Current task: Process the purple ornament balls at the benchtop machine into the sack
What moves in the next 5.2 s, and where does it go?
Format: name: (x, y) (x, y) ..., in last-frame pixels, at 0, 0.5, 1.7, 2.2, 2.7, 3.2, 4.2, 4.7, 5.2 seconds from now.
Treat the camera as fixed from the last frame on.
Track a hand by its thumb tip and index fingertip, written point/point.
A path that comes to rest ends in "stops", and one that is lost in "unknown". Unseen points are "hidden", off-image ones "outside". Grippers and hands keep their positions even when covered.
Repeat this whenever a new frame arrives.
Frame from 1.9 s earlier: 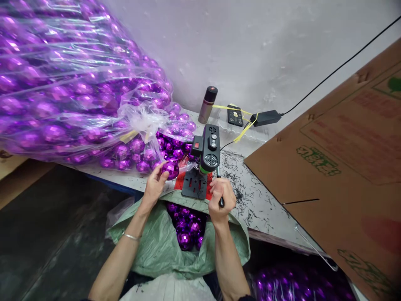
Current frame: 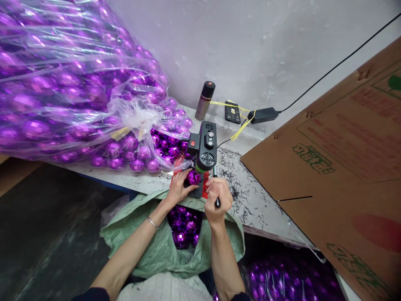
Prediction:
purple ornament ball: (194, 177) (193, 176) (200, 228) hidden hidden hidden hidden hidden hidden
purple ornament ball: hidden hidden hidden (174, 146) (172, 183) (172, 182) (164, 174) (166, 177) (167, 176)
black drill press lever: (217, 201) (211, 202) (218, 200) (217, 200) (217, 200) (217, 201) (221, 186) stops
left hand: (196, 184)/(192, 169) (197, 184)/(193, 170) (180, 179)/(183, 170) (178, 152)/(172, 139) (169, 180)/(173, 178) (173, 182)/(174, 181) (166, 175)/(161, 167) (169, 179)/(164, 168) (170, 181)/(164, 169)
right hand: (213, 186)/(204, 193) (210, 192)/(202, 195) (216, 183)/(207, 194) (214, 184)/(206, 195) (214, 185)/(206, 194) (214, 185)/(206, 194) (202, 222)/(197, 222) unknown

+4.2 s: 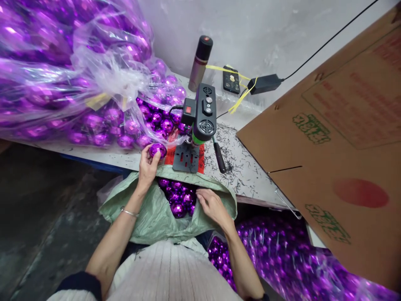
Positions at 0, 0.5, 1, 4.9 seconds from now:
purple ornament ball: (157, 151) (159, 154) (160, 153) (162, 157)
purple ornament ball: hidden hidden (197, 194) (205, 203)
left hand: (159, 152)/(153, 145) (163, 156)/(156, 145) (164, 157)/(157, 146) (168, 162)/(159, 148)

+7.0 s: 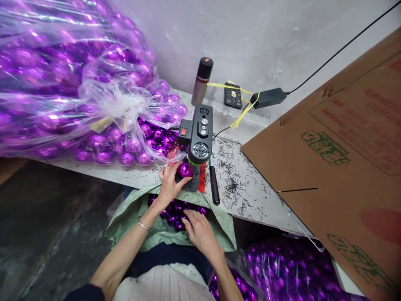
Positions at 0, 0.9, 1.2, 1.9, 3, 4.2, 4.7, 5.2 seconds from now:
black drill press lever: (214, 186) (206, 199) (206, 200) (202, 198) (212, 199) (218, 195) (205, 199) (205, 198)
right hand: (185, 219)/(181, 212) (201, 192)/(196, 195) (202, 192)/(197, 196) (201, 191)/(195, 197) (207, 181)/(200, 193) (211, 176)/(202, 187) (203, 189)/(196, 195) (204, 190)/(197, 195)

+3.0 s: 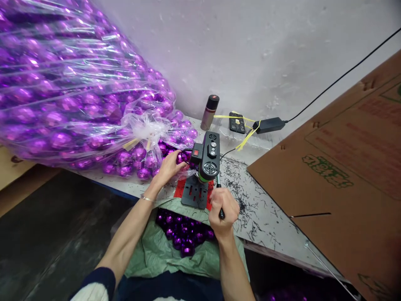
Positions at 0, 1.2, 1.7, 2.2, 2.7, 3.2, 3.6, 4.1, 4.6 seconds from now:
purple ornament ball: hidden (198, 187) (199, 188) (199, 187) (199, 185) (197, 199) hidden hidden hidden
purple ornament ball: hidden hidden hidden hidden hidden hidden hidden (172, 171) (191, 186)
black drill press lever: (221, 212) (228, 211) (216, 216) (216, 214) (215, 209) (229, 199) (221, 207) (221, 207) (227, 202)
right hand: (217, 195)/(210, 206) (220, 190)/(212, 200) (213, 203)/(206, 209) (213, 205)/(206, 210) (212, 205)/(205, 208) (222, 187)/(214, 200) (216, 196)/(208, 207) (217, 195)/(208, 204) (220, 186)/(214, 200)

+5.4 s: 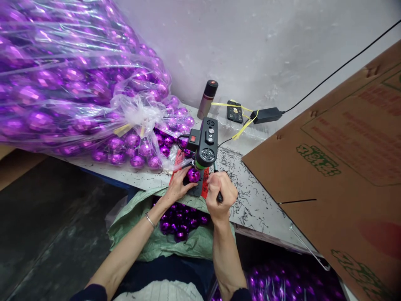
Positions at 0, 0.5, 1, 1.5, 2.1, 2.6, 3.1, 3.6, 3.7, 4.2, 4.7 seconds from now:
purple ornament ball: (194, 175) (193, 174) (192, 174) (192, 174) (192, 176) (185, 220) hidden hidden hidden hidden hidden
purple ornament ball: hidden hidden hidden hidden hidden hidden (170, 149) (176, 175) (180, 175) (192, 176) (194, 176)
black drill press lever: (219, 196) (210, 201) (211, 202) (211, 202) (221, 196) (216, 197) (214, 198) (224, 191) (224, 190) (224, 193) (214, 201)
left hand: (196, 183)/(192, 167) (196, 183)/(192, 168) (196, 184)/(193, 168) (196, 183)/(193, 168) (196, 183)/(193, 168) (177, 172)/(179, 160) (173, 154)/(170, 143) (175, 172)/(177, 170) (182, 174)/(181, 168) (196, 181)/(193, 168) (197, 180)/(193, 168)
right hand: (213, 179)/(205, 188) (206, 190)/(200, 195) (207, 191)/(201, 196) (208, 192)/(201, 197) (214, 182)/(206, 192) (212, 184)/(204, 194) (211, 185)/(203, 194) (217, 173)/(210, 187) (217, 171)/(211, 186) (217, 174)/(209, 185) (210, 185)/(202, 193)

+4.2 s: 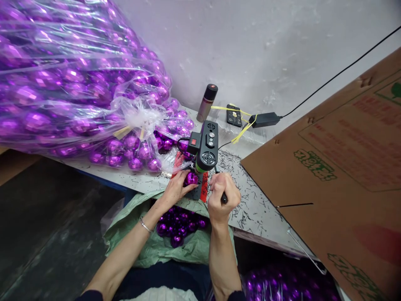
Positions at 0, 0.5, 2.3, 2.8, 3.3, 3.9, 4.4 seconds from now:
purple ornament ball: (192, 179) (194, 179) (188, 198) hidden hidden hidden hidden
black drill press lever: (224, 197) (213, 204) (217, 200) (215, 202) (215, 202) (214, 202) (217, 189)
left hand: (195, 184)/(192, 171) (196, 183)/(192, 171) (183, 178)/(183, 165) (187, 159)/(190, 159) unknown
right hand: (217, 178)/(210, 190) (211, 190)/(203, 197) (215, 184)/(206, 195) (213, 187)/(204, 197) (213, 187)/(204, 197) (210, 188)/(202, 197) (217, 148)/(215, 153)

